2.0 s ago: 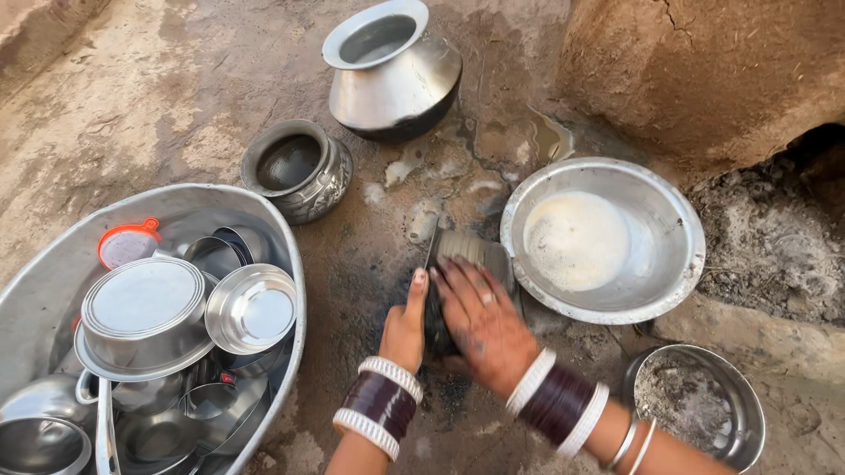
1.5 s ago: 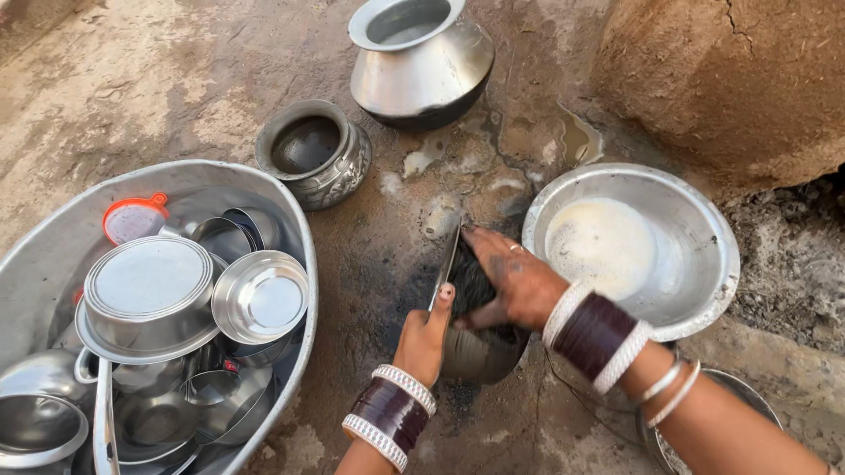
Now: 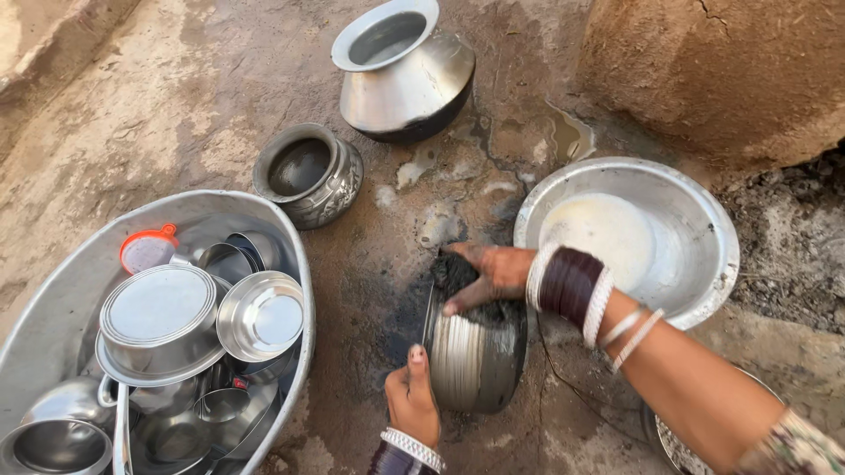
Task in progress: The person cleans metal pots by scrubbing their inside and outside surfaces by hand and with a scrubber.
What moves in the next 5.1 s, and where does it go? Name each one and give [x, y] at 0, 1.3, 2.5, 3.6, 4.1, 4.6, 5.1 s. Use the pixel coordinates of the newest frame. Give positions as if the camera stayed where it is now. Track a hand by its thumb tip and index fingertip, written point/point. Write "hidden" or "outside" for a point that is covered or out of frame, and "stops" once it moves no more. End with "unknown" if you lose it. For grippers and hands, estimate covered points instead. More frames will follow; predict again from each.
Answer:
ash-smeared metal pot: [475, 338] [477, 334] [484, 315] [442, 352] [453, 329] [454, 335] [476, 344]
dark scrubber: [469, 284] [452, 378] [461, 331] [531, 289] [546, 272] [568, 325] [565, 377]
left hand: [415, 345]/[421, 392] [416, 292]/[461, 309] [437, 290]/[428, 342] [335, 296]/[340, 347] [353, 298]/[375, 301] [411, 305]/[414, 268] [437, 298]/[449, 257]
right hand: [453, 310]/[463, 248] [463, 415]/[443, 331] [450, 377]/[465, 272] [511, 331]/[527, 284] [549, 290]/[531, 299] [564, 327]/[562, 312] [565, 383]/[566, 345]

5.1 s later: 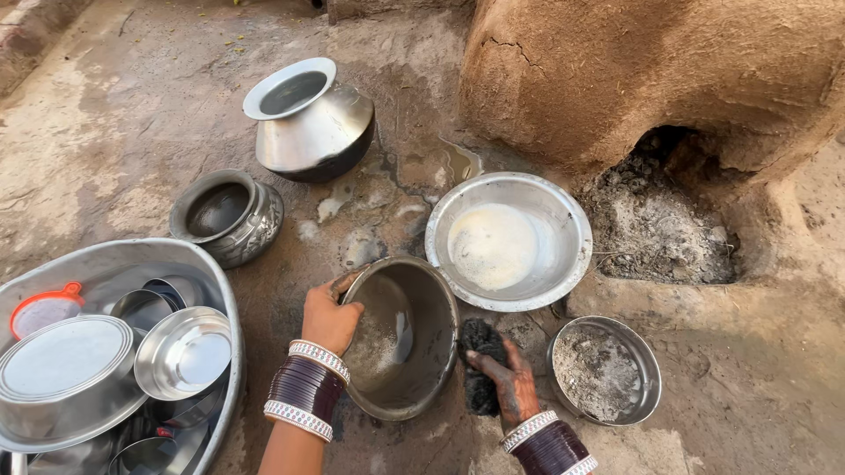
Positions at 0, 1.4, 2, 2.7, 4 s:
ash-smeared metal pot: [396, 338] [382, 359] [371, 354] stops
dark scrubber: [482, 362] [407, 342] [403, 338] [409, 331] [410, 313]
left hand: [358, 303]/[365, 268] [364, 310]/[371, 272] [370, 308]/[384, 279] [373, 306]/[380, 275] [363, 303]/[379, 273]
right hand: [482, 366]/[479, 335] [432, 391]/[393, 372] [414, 396]/[378, 366] [427, 397]/[386, 366] [430, 358]/[391, 340]

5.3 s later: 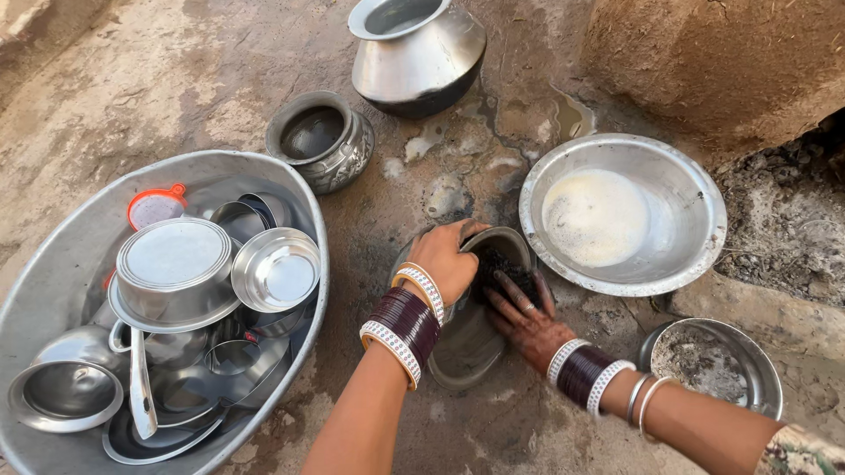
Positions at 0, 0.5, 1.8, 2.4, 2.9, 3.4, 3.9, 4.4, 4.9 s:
dark scrubber: [508, 286] [502, 303] [451, 344] [464, 340] [455, 347] [482, 289] [482, 290] [473, 296] [451, 336]
left hand: [464, 259]/[479, 229] [478, 265]/[495, 235] [478, 261]/[492, 232] [485, 252]/[500, 231] [475, 251]/[490, 226] [473, 247]/[486, 223] [479, 251]/[493, 226] [482, 250]/[493, 224] [474, 249]/[484, 226]
right hand: [539, 331]/[483, 312] [513, 349]/[474, 328] [444, 349]/[437, 325] [465, 356]/[459, 331] [449, 353]/[452, 330] [465, 340]/[465, 312] [449, 323]/[451, 283] [443, 337]/[452, 294] [438, 349]/[440, 331]

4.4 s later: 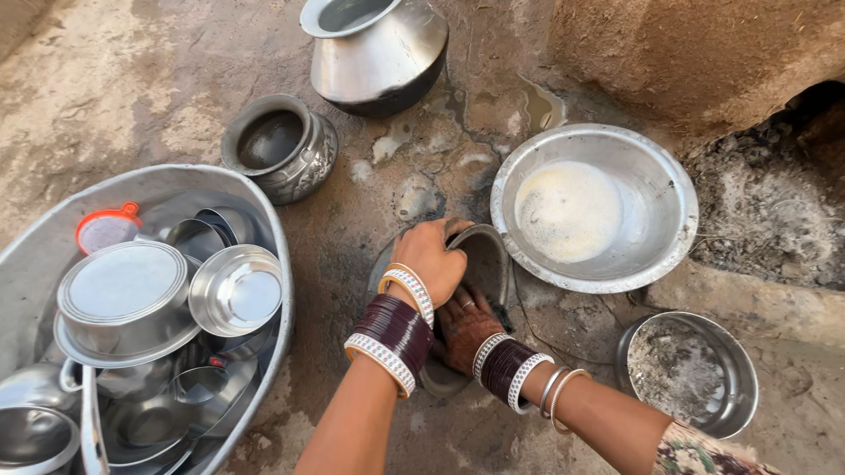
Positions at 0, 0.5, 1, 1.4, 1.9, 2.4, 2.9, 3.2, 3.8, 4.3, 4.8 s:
ash-smeared metal pot: [449, 306] [453, 306] [454, 309] [449, 308] [448, 311] [444, 305] [451, 315] [451, 313] [456, 315] [437, 312] [431, 307]
dark scrubber: [456, 298] [434, 341] [437, 340] [449, 321] [434, 379] [458, 271] [465, 277] [458, 295] [449, 289] [402, 327] [407, 300]
left hand: [456, 255]/[467, 226] [447, 254]/[458, 228] [449, 253]/[458, 225] [439, 258]/[450, 233] [440, 262]/[453, 232] [436, 249]/[447, 225] [443, 256]/[459, 228] [452, 260]/[464, 233] [446, 259]/[457, 232] [410, 266]/[419, 236] [395, 262]/[404, 233]
right hand: [426, 343]/[434, 297] [420, 356]/[423, 335] [431, 353]/[435, 335] [435, 355]/[441, 330] [420, 375]/[413, 356] [471, 318]/[454, 283] [459, 320]/[444, 283] [435, 354]/[446, 322] [446, 334]/[434, 310] [411, 338]/[393, 320] [415, 314]/[402, 301]

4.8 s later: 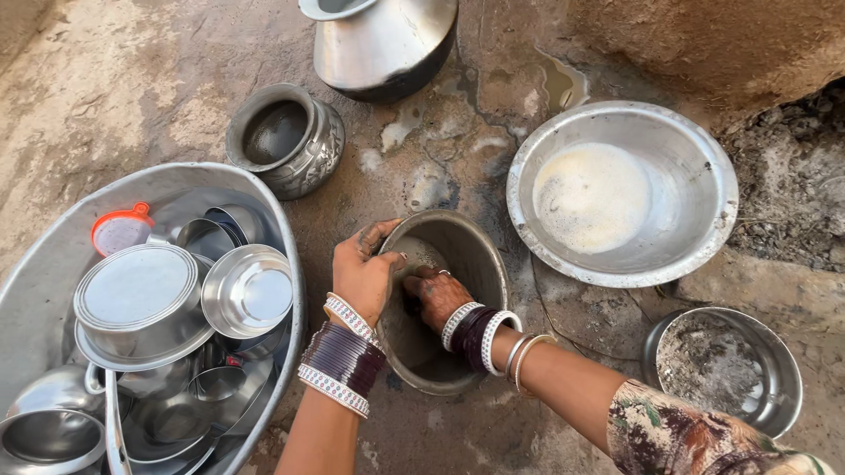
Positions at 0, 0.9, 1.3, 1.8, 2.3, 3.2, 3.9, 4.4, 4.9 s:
dark scrubber: [416, 290] [411, 317] [399, 328] [390, 311] [407, 272] [399, 264] [402, 264] [392, 271] [387, 305]
left hand: [397, 257]/[405, 225] [416, 250]/[424, 217] [410, 255]/[415, 220] [403, 256]/[409, 223] [404, 254]/[407, 224] [397, 253]/[399, 221] [385, 255]/[392, 222] stops
right hand: [424, 304]/[411, 291] [404, 320]/[399, 306] [396, 337]/[387, 321] [395, 328]/[382, 314] [396, 276]/[403, 254] [394, 274]/[396, 254] [400, 274]/[400, 266] [383, 281]/[387, 268] [376, 314]/[373, 299]

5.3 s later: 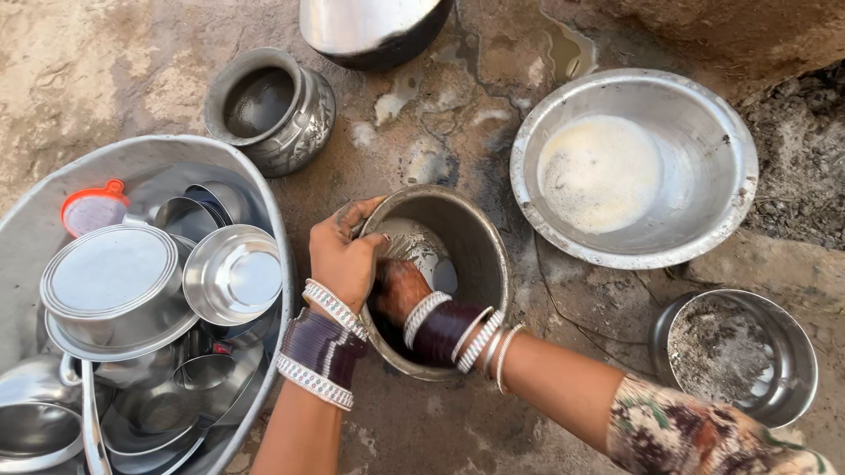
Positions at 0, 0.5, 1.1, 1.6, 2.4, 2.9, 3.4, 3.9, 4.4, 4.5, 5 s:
ash-smeared metal pot: [430, 282] [421, 280] [427, 284] [429, 283] [433, 283] [431, 282] [429, 289] [434, 292] [433, 283] [429, 282] [456, 294]
dark scrubber: [382, 285] [380, 279] [410, 240] [400, 285] [396, 279] [400, 269] [406, 305] [416, 281] [407, 247] [404, 246] [471, 233]
left hand: [376, 238]/[378, 202] [372, 234]/[380, 200] [384, 231]/[391, 197] [383, 232]/[388, 198] [385, 231]/[389, 198] [394, 233]/[403, 202] [385, 232]/[393, 199] [398, 242]/[409, 207] [390, 236]/[399, 200] [395, 237]/[402, 200] [456, 237]/[470, 201]
right hand: [374, 294]/[364, 269] [378, 306]/[377, 295] [410, 253]/[407, 240] [413, 290]/[407, 279] [396, 278]/[403, 260] [389, 279]/[394, 271] [405, 306]/[403, 295] [420, 287]/[412, 284] [410, 267]/[408, 261] [405, 261]/[401, 244] [493, 269]/[470, 235]

